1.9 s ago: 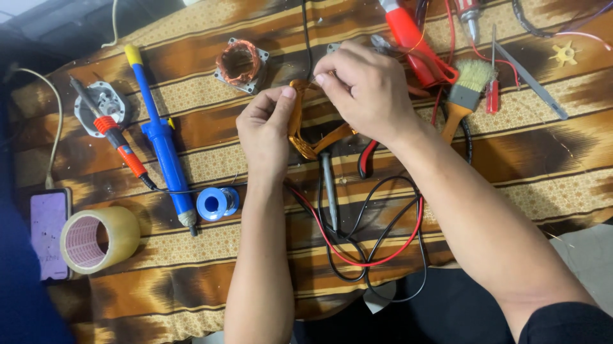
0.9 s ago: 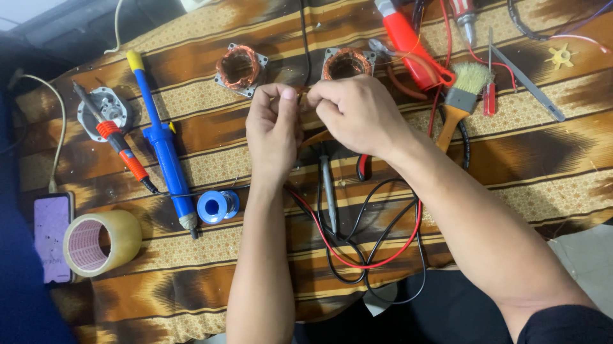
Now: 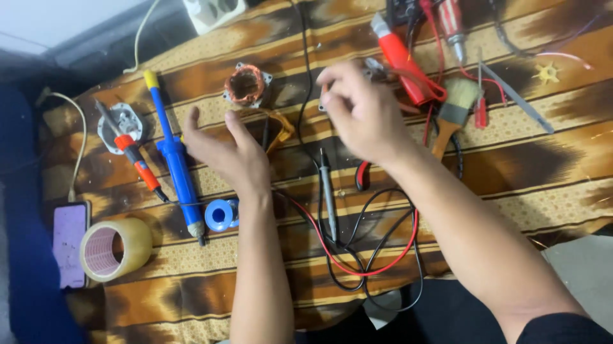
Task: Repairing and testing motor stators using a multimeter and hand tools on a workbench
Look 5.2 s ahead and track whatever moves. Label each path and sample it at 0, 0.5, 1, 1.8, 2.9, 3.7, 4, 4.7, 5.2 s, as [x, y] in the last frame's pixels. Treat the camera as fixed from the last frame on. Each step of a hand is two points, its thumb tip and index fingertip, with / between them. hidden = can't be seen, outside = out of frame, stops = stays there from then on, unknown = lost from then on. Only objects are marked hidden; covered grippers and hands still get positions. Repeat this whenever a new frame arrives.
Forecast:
loose copper wire coil: [273, 129] [286, 131] [297, 132] [268, 139] stops
thin copper wire strand: hidden [300, 116] [320, 94] [354, 58] [349, 72] [355, 75] [360, 73] [366, 82] [370, 77]
left hand: [229, 113]/[209, 108] [283, 109]/[290, 111] [291, 103]/[292, 97] [336, 69]/[339, 57] [331, 67]/[334, 58] [347, 73]/[349, 69] [355, 77]/[356, 76] [366, 84]/[363, 82] [365, 84]/[365, 84]
right hand: [325, 92]/[320, 86] [314, 110]/[307, 115] [443, 9]/[438, 11] [369, 50]/[367, 45] [362, 78]/[356, 78] [361, 80]/[358, 60] [368, 72]/[353, 65] [369, 78]/[367, 75] [378, 76]/[372, 71]

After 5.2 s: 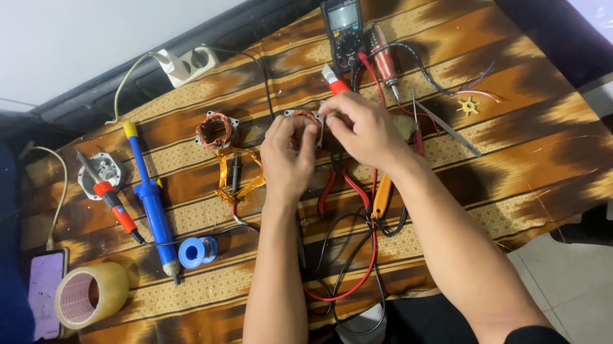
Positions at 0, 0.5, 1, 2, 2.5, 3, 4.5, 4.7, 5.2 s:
right hand: [326, 118]/[320, 115] [320, 122]/[318, 122] [318, 123]/[317, 121] [318, 119]/[315, 119] [318, 122]/[323, 129] [318, 125]/[316, 123] [317, 123]/[318, 121] [316, 122]/[318, 126] [318, 122]/[315, 121]

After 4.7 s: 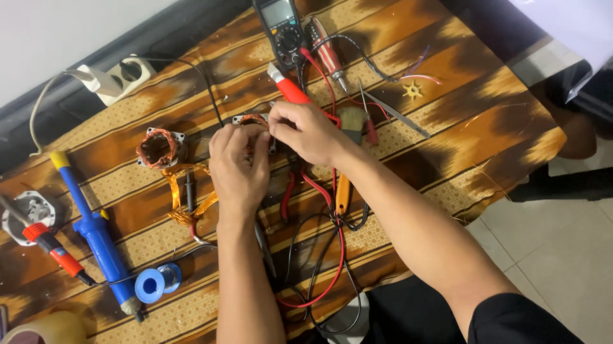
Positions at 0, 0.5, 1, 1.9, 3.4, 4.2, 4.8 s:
right hand: [268, 125]/[270, 129] [269, 126]/[265, 126] [269, 126]/[264, 122] [264, 125]/[258, 123] [273, 112]/[269, 112] [271, 115]/[267, 116] [270, 116]/[271, 119]

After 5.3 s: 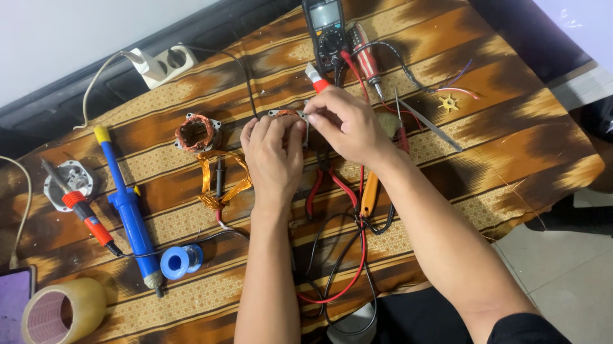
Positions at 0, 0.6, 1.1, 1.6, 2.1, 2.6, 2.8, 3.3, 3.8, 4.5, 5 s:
thin copper wire strand: [305, 118] [304, 120] [303, 121] [307, 116] [304, 120] [308, 116] [304, 120] [306, 117] [292, 118] [305, 111] [304, 111]
left hand: [303, 123]/[299, 122] [304, 125]/[300, 123] [303, 125]/[299, 125] [304, 125]/[301, 124] [303, 125]/[302, 125] [304, 126]/[303, 125] [303, 126]/[301, 125] [301, 126]/[300, 124] [287, 120]/[290, 118] [297, 120]/[303, 124] [297, 114]/[305, 130]
right hand: [309, 113]/[306, 110] [307, 118]/[305, 118] [306, 116]/[308, 123] [313, 107]/[311, 108] [307, 114]/[306, 117] [315, 107]/[314, 120] [307, 113]/[305, 111] [312, 106]/[306, 107] [296, 133]/[291, 120] [315, 98]/[312, 99] [313, 101]/[309, 102]

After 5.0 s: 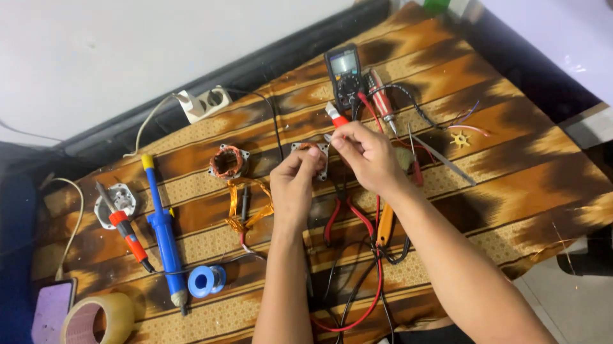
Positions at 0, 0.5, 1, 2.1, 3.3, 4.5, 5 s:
thin copper wire strand: [324, 146] [327, 147] [328, 146] [310, 140] [289, 142] [319, 141] [304, 153]
left hand: [318, 148]/[325, 163] [318, 151]/[325, 160] [321, 154]/[325, 161] [259, 160]/[281, 151] [235, 157]/[253, 160] [309, 146]/[316, 141] [293, 148]/[307, 143]
right hand: [332, 137]/[329, 138] [335, 134]/[333, 137] [334, 134]/[331, 132] [347, 127]/[342, 124] [345, 131]/[340, 131] [330, 139]/[327, 135] [315, 157]/[309, 156]

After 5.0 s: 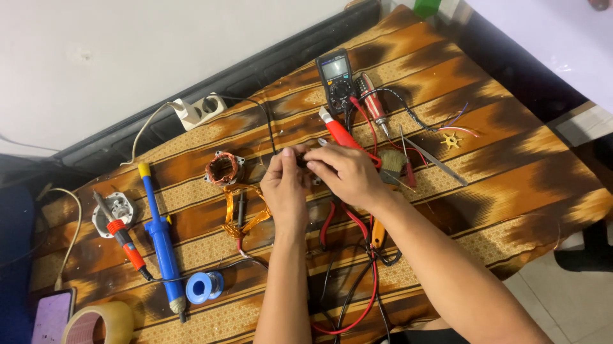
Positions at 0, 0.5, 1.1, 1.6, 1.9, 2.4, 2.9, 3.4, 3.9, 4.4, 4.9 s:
thin copper wire strand: [299, 157] [287, 165] [317, 151] [306, 146] [312, 152] [277, 161] [267, 159] [275, 166] [315, 147] [305, 151] [285, 156]
left hand: [288, 151]/[301, 147] [245, 161]/[264, 168] [310, 152]/[321, 170] [283, 149]/[297, 159] [305, 148]/[312, 140] [243, 158]/[265, 151] [258, 153]/[286, 152] [238, 159]/[259, 172] [297, 152]/[301, 183] [299, 147]/[311, 141] [248, 157]/[268, 162]
right hand: [309, 160]/[304, 159] [316, 163]/[312, 166] [327, 147]/[332, 145] [324, 145]/[321, 148] [313, 157]/[308, 158] [316, 156]/[313, 161] [303, 178]/[295, 165] [316, 167]/[316, 173] [336, 136]/[334, 134] [307, 158]/[303, 157] [323, 152]/[320, 153]

